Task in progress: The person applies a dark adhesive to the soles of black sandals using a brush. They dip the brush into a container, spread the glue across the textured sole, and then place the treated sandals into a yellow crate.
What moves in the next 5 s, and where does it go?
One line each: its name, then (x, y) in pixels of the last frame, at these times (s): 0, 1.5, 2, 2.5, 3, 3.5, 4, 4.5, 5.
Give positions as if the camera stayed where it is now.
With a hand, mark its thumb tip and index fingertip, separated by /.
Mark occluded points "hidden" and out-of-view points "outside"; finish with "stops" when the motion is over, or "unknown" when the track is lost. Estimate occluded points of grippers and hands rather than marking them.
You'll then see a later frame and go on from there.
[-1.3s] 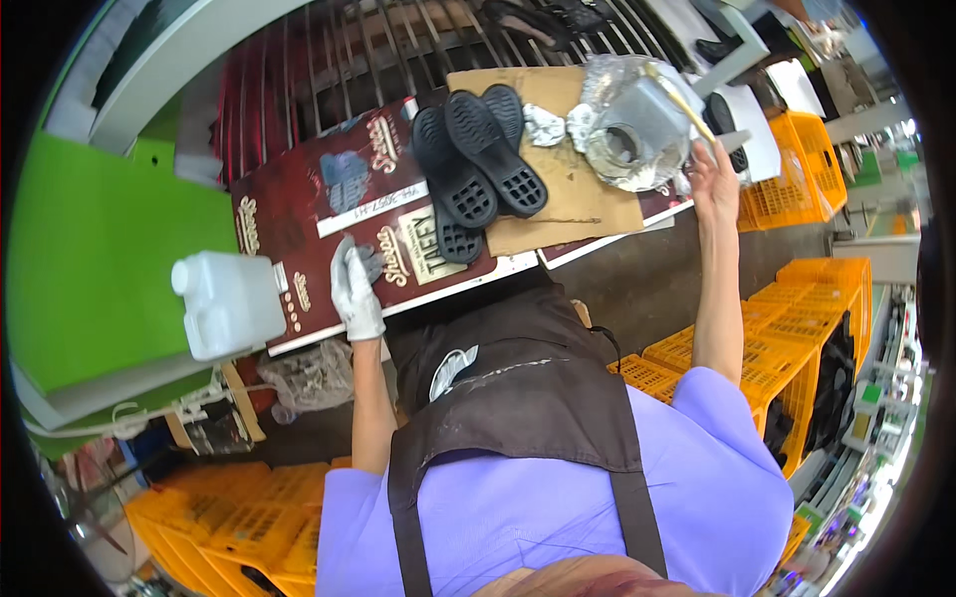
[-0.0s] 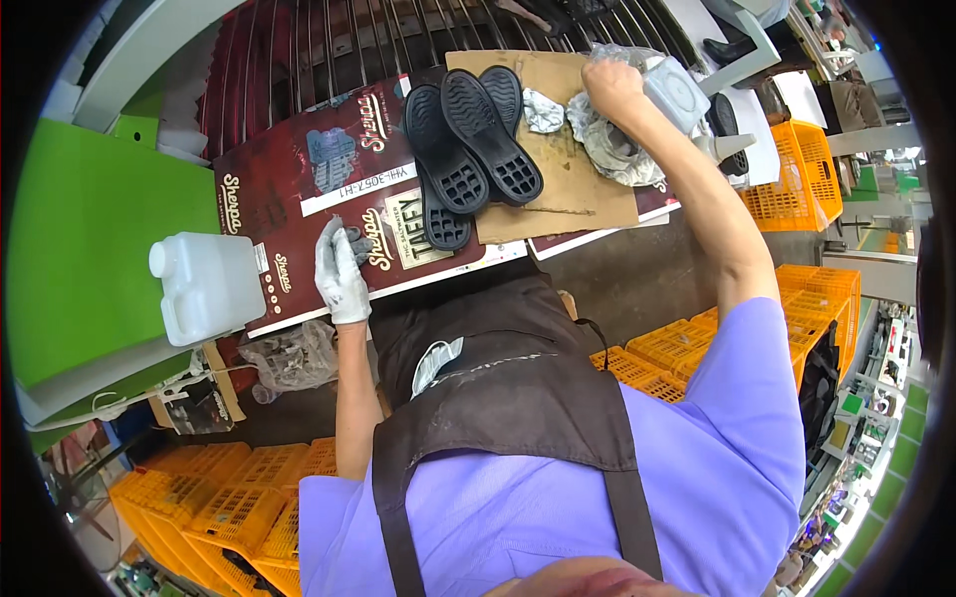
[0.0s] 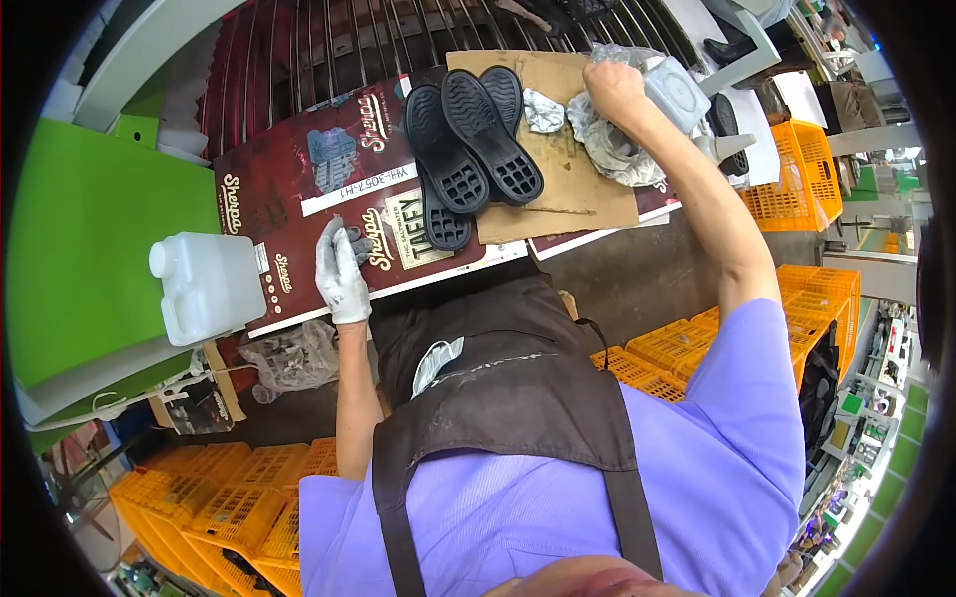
wooden-handled glue brush: hidden (638, 139) (653, 133) (652, 128) (655, 121) stops
translucent plastic glue container: (672, 96) (672, 96) (672, 96) (672, 96) (672, 96) (669, 117) (667, 125) (653, 118) (639, 111)
left hand: (339, 236)/(338, 221) (348, 242)/(345, 224) (346, 243)/(340, 224) (344, 237)/(339, 223) (543, 113)/(535, 66) (687, 133)/(661, 43) (712, 100)/(657, 39) (711, 125)/(690, 92) (689, 116)/(663, 61)
right hand: (597, 83)/(596, 83) (645, 148)/(645, 134) (674, 130)/(672, 122) (665, 110)/(681, 92) (706, 153)/(711, 138) (631, 210)/(625, 201) (631, 204)/(625, 196) (633, 204)/(629, 197) (622, 196)/(632, 176)

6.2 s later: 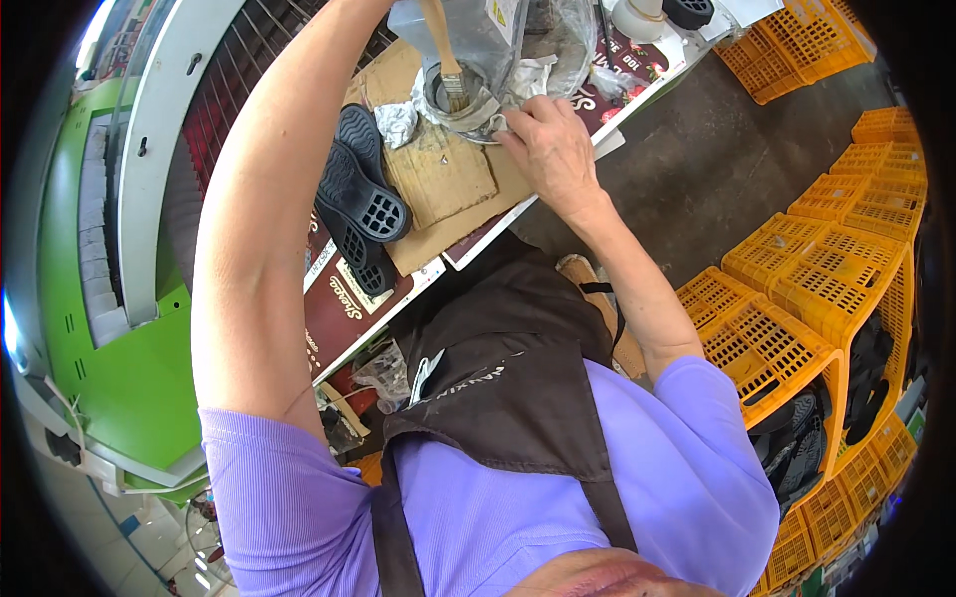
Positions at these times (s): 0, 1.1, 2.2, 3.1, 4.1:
translucent plastic glue container: (463, 42) (443, 27) (484, 28) (493, 29) (493, 23)
crumpled plastic wrap with white rags: (527, 87) (514, 81) (510, 102) stops
right hand: (509, 135)/(513, 119) (499, 131)/(495, 128) (496, 164)/(482, 124) (496, 167)/(484, 124) outside

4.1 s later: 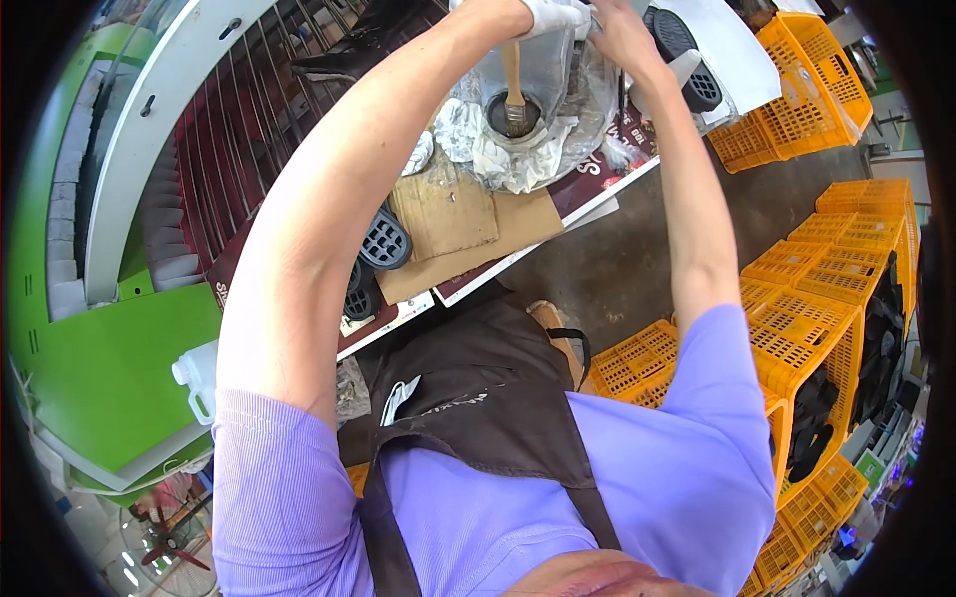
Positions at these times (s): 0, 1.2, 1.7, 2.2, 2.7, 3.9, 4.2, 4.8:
left hand: (587, 11)/outside (580, 17)/outside (578, 17)/outside (589, 14)/outside outside (578, 26)/outside (578, 26)/outside outside
right hand: (591, 25)/outside (581, 44)/(564, 14) (579, 53)/(566, 9) (573, 53)/(554, 16) (587, 51)/(575, 6) (585, 54)/(584, 11) (582, 57)/(578, 11) (612, 35)/(602, 4)

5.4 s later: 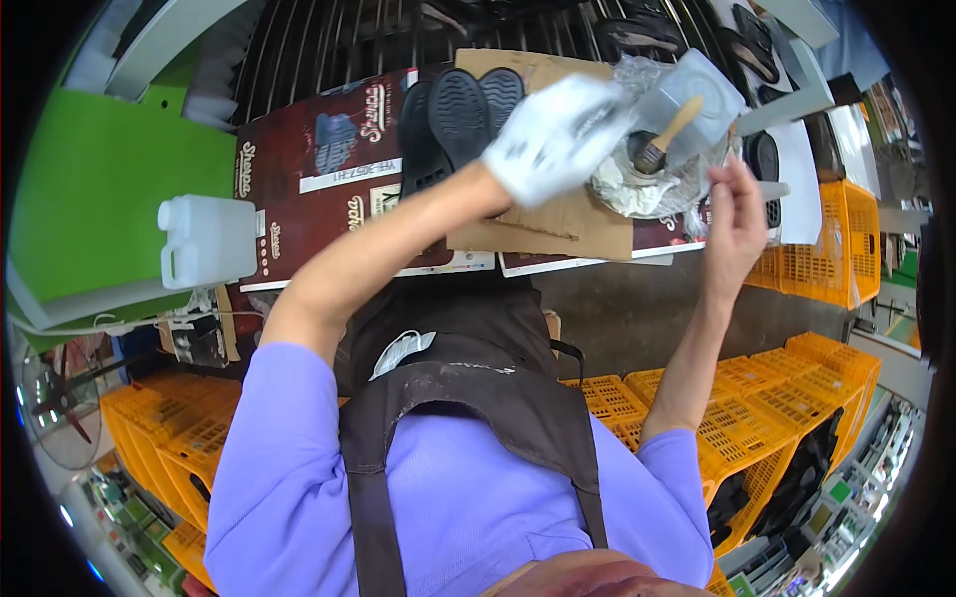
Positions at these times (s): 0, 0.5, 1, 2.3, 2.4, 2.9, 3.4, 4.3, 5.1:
stack of black rubber soles: (421, 142) (421, 153) (400, 166) (352, 162) (347, 163) (313, 180) (310, 156) (528, 189) (417, 156)
black rubber sole: (460, 122) (456, 136) (391, 124) (287, 220) (337, 220) (313, 224) (303, 206) (494, 271) (405, 223)
black rubber sole: (502, 97) (502, 97) (502, 97) (502, 97) (502, 97) (449, 157) (343, 195) (468, 208) (374, 180)
left hand: (619, 131)/(625, 110) (469, 226)/(408, 157) (425, 189)/(376, 149) (309, 223)/(362, 188) (309, 222)/(361, 192) (323, 223)/(326, 202) (315, 217)/(358, 181) (400, 192)/(477, 186) (329, 170)/(401, 147)
right hand: (722, 185)/(728, 157) (471, 193)/(514, 130) (426, 159)/(462, 106) (367, 264)/(345, 192) (358, 261)/(354, 193) (414, 229)/(414, 173) (342, 289)/(309, 224) (747, 240)/(775, 236) (743, 203)/(767, 190)

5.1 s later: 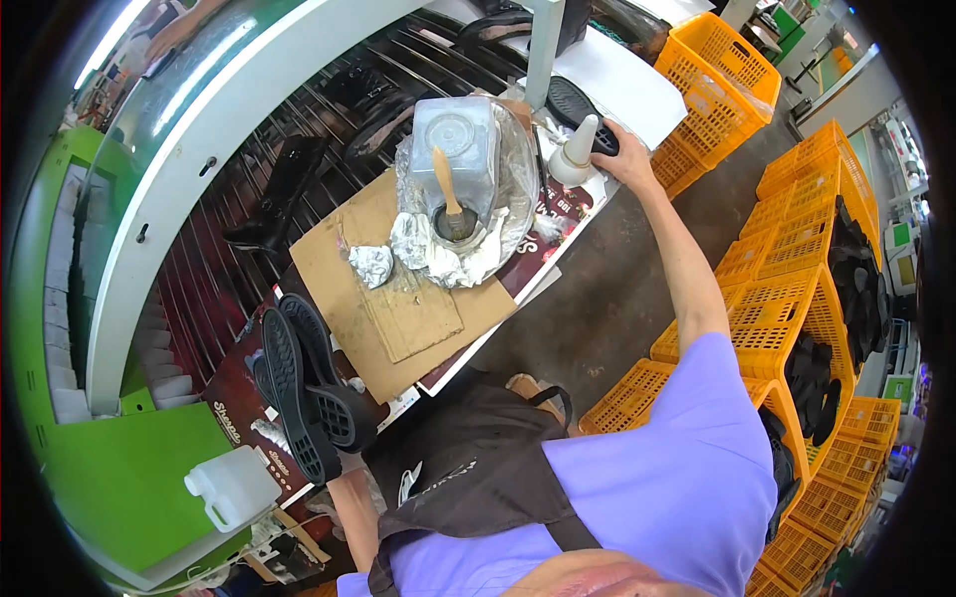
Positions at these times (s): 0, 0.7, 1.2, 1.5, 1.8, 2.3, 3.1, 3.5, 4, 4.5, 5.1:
stack of black rubber soles: (311, 358) (316, 348) (346, 236) (462, 29) outside outside outside outside outside outside hidden
black rubber sole: (335, 409) (341, 407) (434, 236) (588, 10) outside hidden hidden hidden hidden hidden hidden
black rubber sole: (296, 394) (300, 391) (360, 228) outside outside outside outside outside outside hidden hidden
black rubber sole: (580, 115) (617, 104) stops
left hand: (265, 406)/(298, 359) (270, 421)/(295, 373) (247, 234)/(328, 158) outside outside outside outside (433, 4)/(438, 1) (368, 88)/(391, 81) (273, 392)/(276, 379) (353, 414)/(323, 405)
right hand: (594, 155)/(606, 122) (631, 130)/(651, 103) (543, 220)/(506, 170) (651, 54)/(581, 60) outside outside outside outside outside (506, 116)/(476, 115) (416, 470)/(413, 460)

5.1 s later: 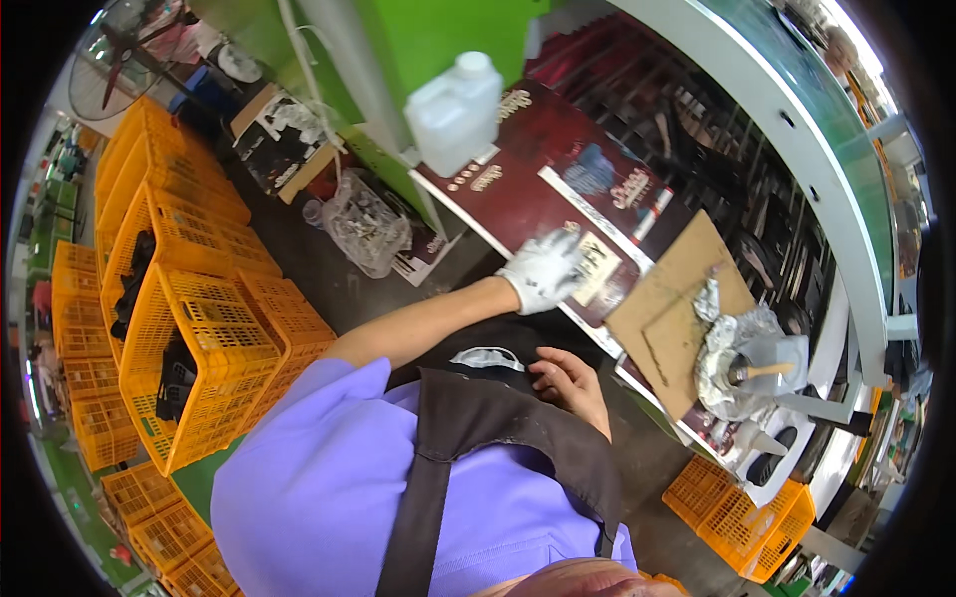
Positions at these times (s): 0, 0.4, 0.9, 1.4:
left hand: (575, 282)/(580, 247) (496, 316)/(497, 308) (432, 285)/(434, 291) (310, 323)/(336, 339)
right hand: (547, 366)/(540, 353) (528, 348)/(527, 336) (548, 277)/(544, 265) (460, 253)/(455, 244)

